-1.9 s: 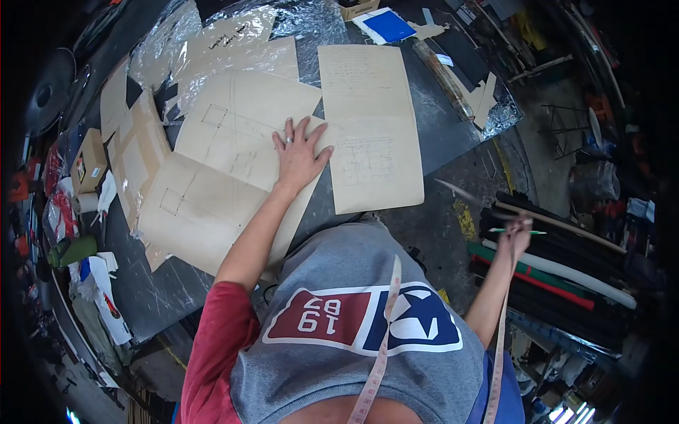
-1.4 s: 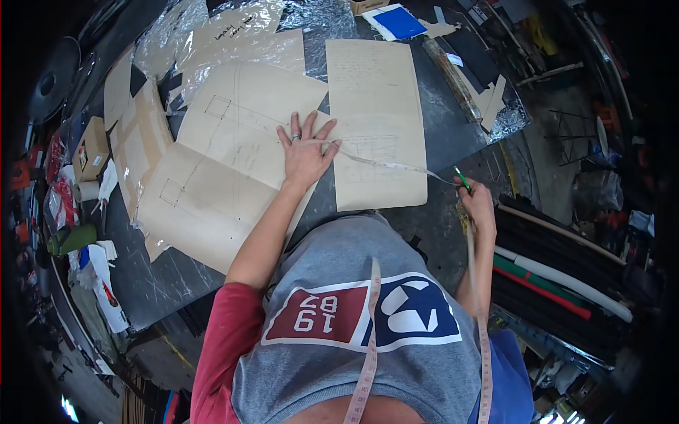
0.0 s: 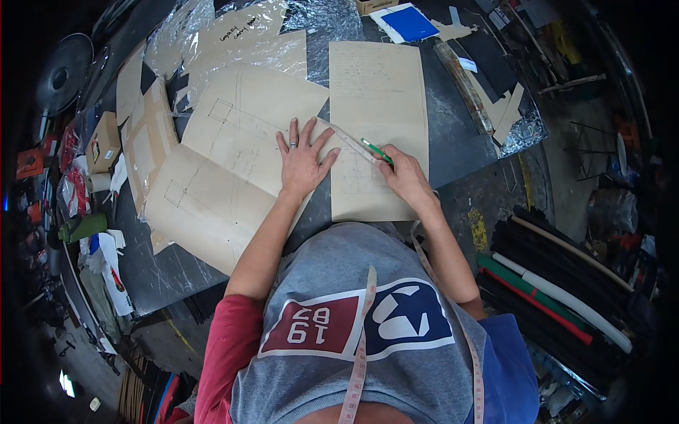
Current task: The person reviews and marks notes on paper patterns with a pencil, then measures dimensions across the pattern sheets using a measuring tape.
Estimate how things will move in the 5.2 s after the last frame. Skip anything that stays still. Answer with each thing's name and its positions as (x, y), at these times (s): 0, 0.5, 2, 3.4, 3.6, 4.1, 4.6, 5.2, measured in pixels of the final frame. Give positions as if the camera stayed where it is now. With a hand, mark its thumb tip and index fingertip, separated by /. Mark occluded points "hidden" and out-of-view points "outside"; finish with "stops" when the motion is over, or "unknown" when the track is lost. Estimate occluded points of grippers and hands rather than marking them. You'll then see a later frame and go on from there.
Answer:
green pencil: (378, 152) (406, 150) (410, 156) (402, 153) (400, 152) (396, 154) (453, 156) (452, 156)
pale measuring tape: (366, 155) (387, 143) (391, 152) (378, 160) (376, 160) (372, 162) (402, 167) (395, 167)
right hand: (381, 163)/(382, 156) (400, 160)/(403, 155) (411, 162)/(410, 153) (393, 164)/(396, 157) (392, 162)/(395, 155) (388, 164)/(391, 157) (439, 167)/(443, 164) (440, 168)/(446, 165)

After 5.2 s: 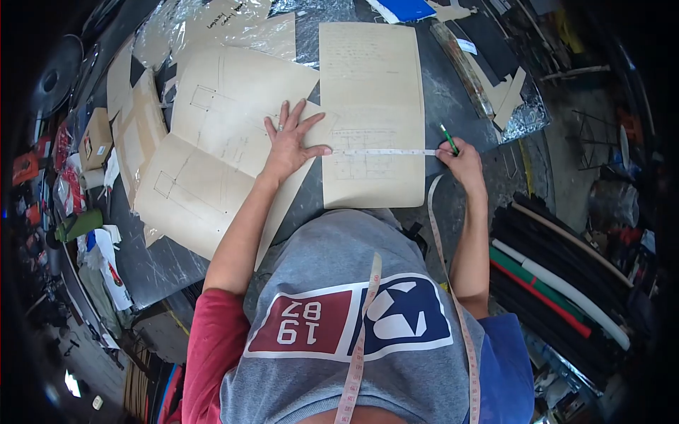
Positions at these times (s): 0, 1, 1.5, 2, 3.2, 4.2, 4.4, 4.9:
green pencil: (450, 140) (449, 141) (449, 141) (450, 141) (454, 157) (435, 145) stops
pale measuring tape: (390, 152) (389, 152) (389, 152) (389, 152) (393, 151) (382, 150) (381, 151) (374, 151)
right hand: (437, 152)/(444, 150) (438, 153)/(444, 150) (437, 153)/(444, 150) (438, 153)/(444, 150) (435, 141)/(431, 133) (407, 160)/(425, 132) (409, 157)/(429, 130) (413, 152)/(426, 129)

